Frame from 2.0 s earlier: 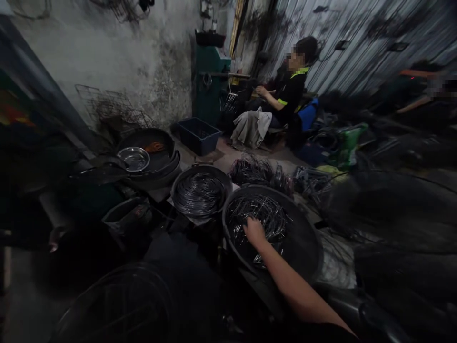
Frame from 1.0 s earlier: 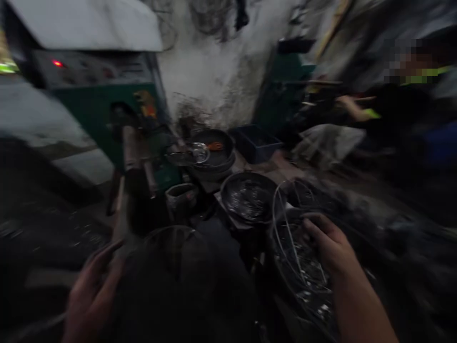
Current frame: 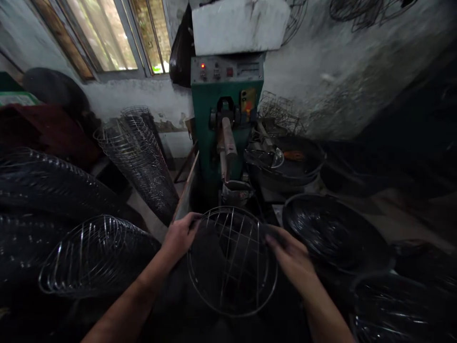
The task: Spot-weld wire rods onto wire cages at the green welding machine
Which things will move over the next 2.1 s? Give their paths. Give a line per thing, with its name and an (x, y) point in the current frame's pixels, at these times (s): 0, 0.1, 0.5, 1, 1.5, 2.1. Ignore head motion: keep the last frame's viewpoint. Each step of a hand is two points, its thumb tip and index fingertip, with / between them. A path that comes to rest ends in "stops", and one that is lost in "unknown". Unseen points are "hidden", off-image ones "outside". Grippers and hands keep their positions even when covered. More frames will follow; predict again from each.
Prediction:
round wire cage: (233, 261) (228, 263) (231, 260) (228, 258) (227, 260) (227, 252)
right hand: (267, 236)/(262, 228) (263, 236)/(258, 230) (262, 233)/(257, 227) (260, 230)/(255, 223) (257, 236)/(254, 224) (237, 281)/(265, 239)

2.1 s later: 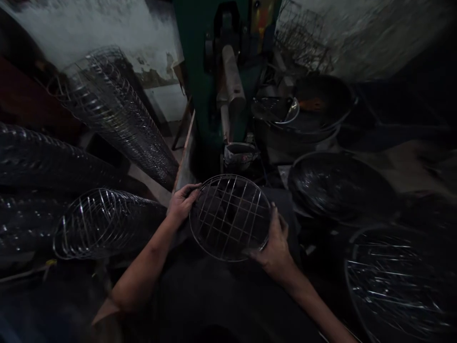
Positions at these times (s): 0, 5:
round wire cage: (231, 217) (229, 178)
left hand: (199, 192)/(201, 187) (219, 191)/(210, 172)
right hand: (243, 247)/(274, 205) (299, 220)/(297, 218)

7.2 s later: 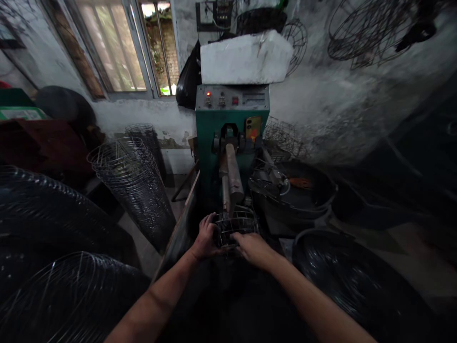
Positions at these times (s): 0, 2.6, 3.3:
round wire cage: (234, 230) (224, 216) (232, 239)
right hand: (237, 248)/(231, 241) (247, 261)/(242, 263) (230, 260)/(227, 257)

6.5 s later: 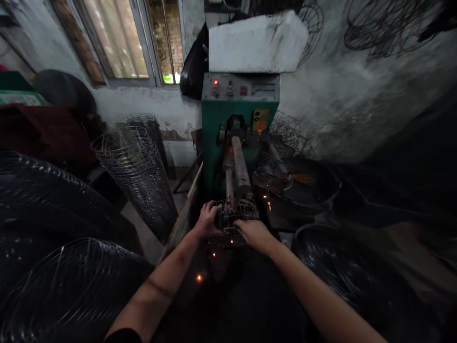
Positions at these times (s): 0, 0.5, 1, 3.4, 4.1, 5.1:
round wire cage: (236, 221) (233, 216) (232, 211) (227, 227) (238, 227) (235, 219)
left hand: (227, 234)/(222, 206) (226, 223)/(219, 200) (224, 218)/(216, 194) (213, 241)/(209, 214) (225, 245)/(221, 214) (226, 228)/(222, 203)

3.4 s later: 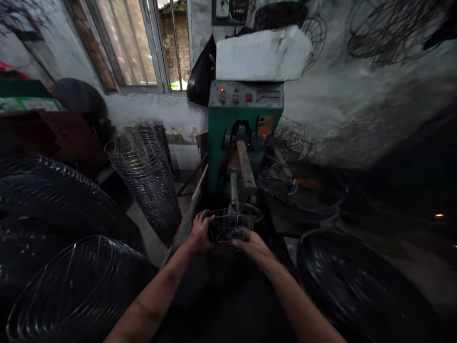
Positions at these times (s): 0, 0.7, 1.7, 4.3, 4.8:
round wire cage: (232, 229) (243, 229) (240, 221) (242, 229) (243, 224)
left hand: (218, 242)/(215, 215) (230, 247)/(227, 216) (231, 230)/(227, 205) (232, 247)/(227, 217) (236, 238)/(228, 211)
right hand: (232, 241)/(229, 235) (244, 242)/(239, 237) unknown

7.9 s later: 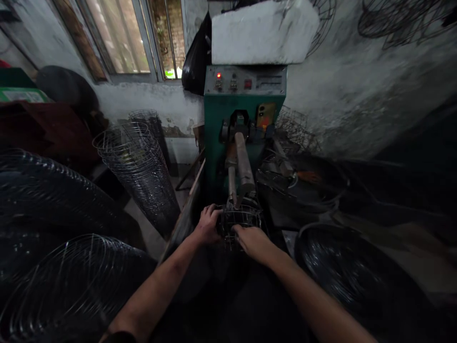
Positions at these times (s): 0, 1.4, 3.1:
round wire cage: (239, 226) (235, 211) (236, 228)
left hand: (225, 240)/(223, 211) (228, 216)/(222, 193) (226, 241)/(223, 216)

